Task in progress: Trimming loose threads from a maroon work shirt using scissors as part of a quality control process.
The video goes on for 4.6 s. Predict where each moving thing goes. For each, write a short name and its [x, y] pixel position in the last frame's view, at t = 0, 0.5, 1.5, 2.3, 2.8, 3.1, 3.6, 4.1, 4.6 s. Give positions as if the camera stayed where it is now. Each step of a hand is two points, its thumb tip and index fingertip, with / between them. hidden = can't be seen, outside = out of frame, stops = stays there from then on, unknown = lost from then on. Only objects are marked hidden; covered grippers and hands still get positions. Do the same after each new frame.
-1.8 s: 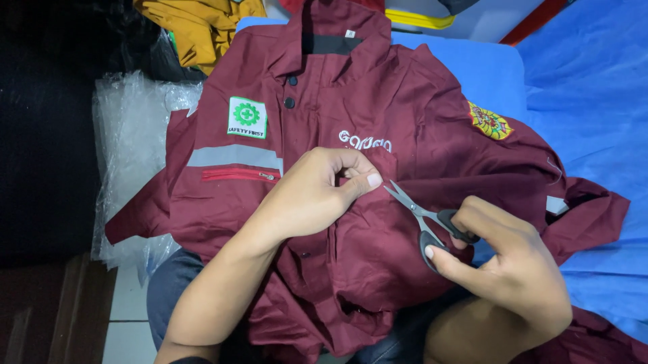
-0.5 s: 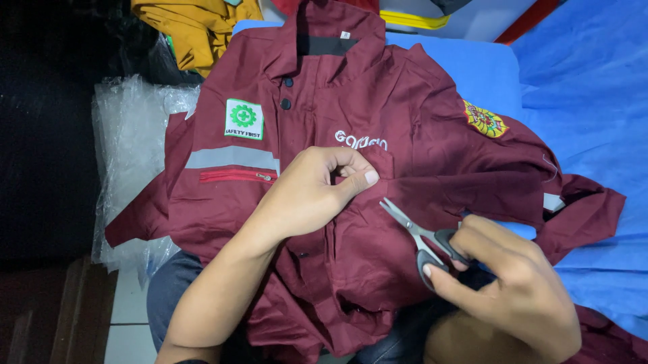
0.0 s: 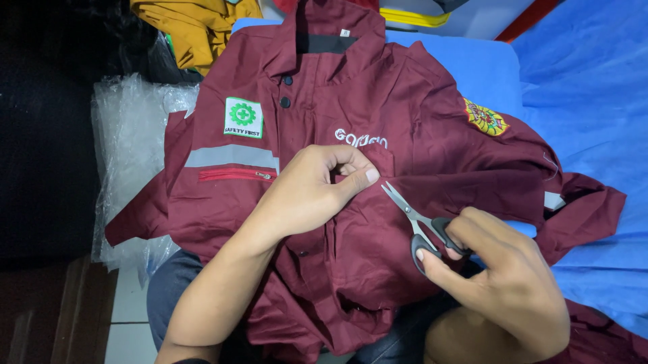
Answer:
black-handled scissors: [419, 223] [423, 221] [418, 219] [427, 211] [433, 228] [431, 228] [439, 231] [441, 239] [430, 228]
left hand: [374, 174]/[367, 190] [372, 174]/[361, 192] [374, 174]/[365, 192] [373, 175]/[366, 191] [378, 192]/[381, 187] [372, 199]/[381, 196] [396, 193]/[384, 189] [389, 179]/[387, 185] [379, 201]/[382, 188]
right hand: [424, 253]/[462, 261] [428, 251]/[466, 264] [421, 249]/[461, 261] [429, 240]/[461, 255] [441, 257]/[478, 269] [439, 257]/[479, 269] [446, 260]/[487, 269] [450, 272]/[481, 278] [438, 257]/[477, 266]

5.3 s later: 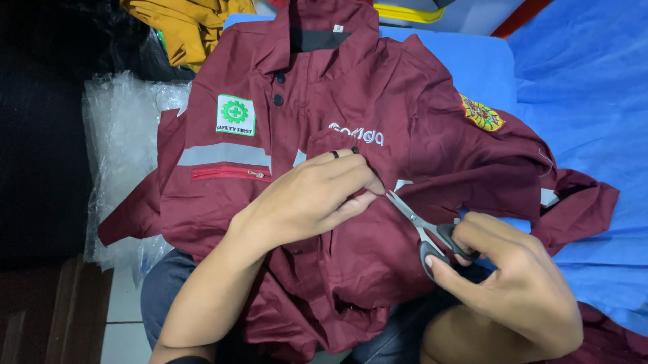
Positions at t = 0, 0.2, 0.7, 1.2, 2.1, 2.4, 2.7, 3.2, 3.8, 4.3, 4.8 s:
black-handled scissors: [424, 229] [428, 228] [421, 228] [422, 215] [422, 208] [420, 209] [422, 211] [426, 216] [419, 217] stops
left hand: [372, 198]/[374, 195] [373, 193]/[352, 199] [372, 194]/[354, 200] [370, 195]/[361, 194] [380, 178]/[380, 182] [377, 180]/[375, 182] [378, 182]/[377, 184] [378, 176]/[377, 180] [378, 172]/[375, 182] stops
right hand: [432, 257]/[471, 265] [435, 258]/[474, 268] [427, 255]/[468, 266] [427, 241]/[465, 257] [426, 235]/[463, 253] [423, 235]/[461, 251] [427, 236]/[462, 251] [434, 246]/[471, 258] [426, 246]/[462, 256] stops

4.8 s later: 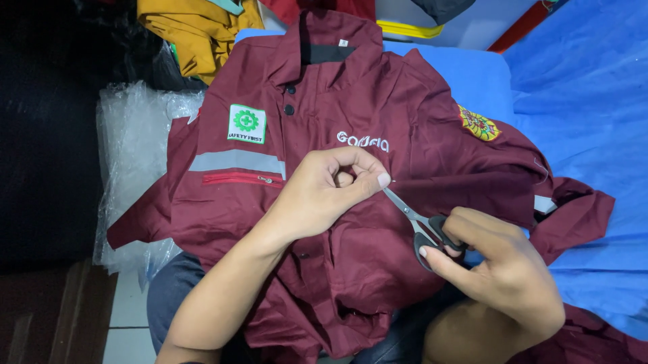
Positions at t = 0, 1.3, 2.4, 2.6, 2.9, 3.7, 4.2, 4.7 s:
black-handled scissors: [418, 220] [437, 219] [438, 216] [437, 222] [432, 221] [426, 223] [426, 224] [454, 207]
left hand: [387, 178]/[382, 186] [340, 142]/[341, 144] [372, 184]/[376, 194] [379, 184]/[384, 185] [379, 184]/[383, 186] [359, 175]/[364, 200] [378, 184]/[363, 197] [379, 180]/[371, 178]
right hand: [425, 249]/[464, 256] [443, 247]/[478, 262] [442, 245]/[475, 259] [443, 252]/[476, 264] [439, 250]/[474, 262] [432, 251]/[469, 265] [433, 252]/[473, 268] [446, 236]/[477, 256]

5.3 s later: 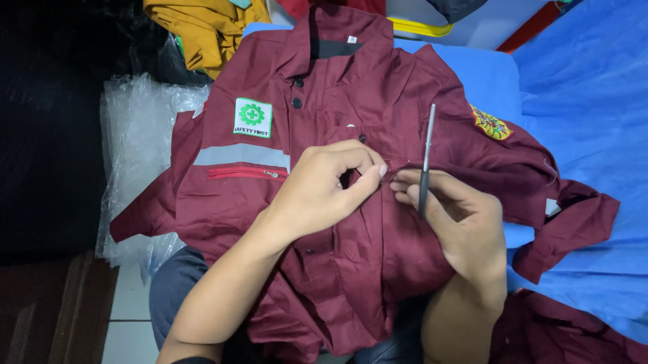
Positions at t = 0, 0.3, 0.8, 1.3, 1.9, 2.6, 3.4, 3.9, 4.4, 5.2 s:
black-handled scissors: [426, 167] [431, 165] [421, 171] [458, 180] [444, 193] [432, 188] [434, 182] [460, 147] [439, 183] [448, 215]
left hand: [384, 170]/[369, 190] [382, 180]/[383, 163] [383, 168]/[385, 169] [382, 170]/[384, 173] [372, 164]/[373, 170] [374, 169]/[372, 177] [369, 164]/[371, 167] [201, 106]/[209, 64] [403, 183]/[381, 167] [405, 183]/[397, 186]
right hand: [413, 191]/[402, 175] [419, 187]/[404, 175] [412, 200]/[426, 195] [461, 199]/[485, 185] [463, 229]/[489, 221] [455, 218]/[503, 204] [449, 209]/[493, 203] [452, 171]/[464, 177] [438, 214]/[463, 214] [456, 246]/[484, 243]

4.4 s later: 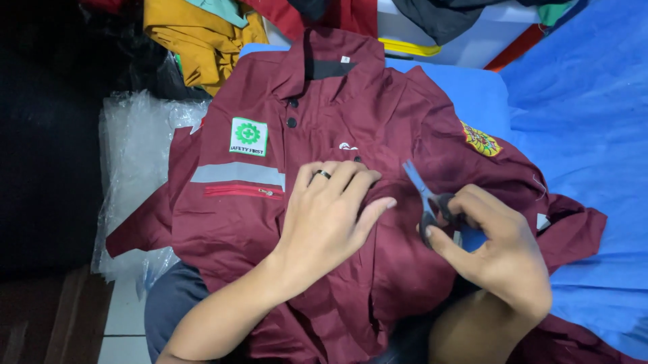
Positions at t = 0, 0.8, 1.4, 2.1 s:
black-handled scissors: [428, 200] [438, 231] stops
left hand: [392, 201]/[371, 185] [393, 203]/[386, 205] [399, 200]/[387, 214] [399, 201]/[388, 210]
right hand: [428, 231]/[451, 231] [446, 262]/[474, 259] [447, 264]/[468, 259] [447, 264]/[468, 264]

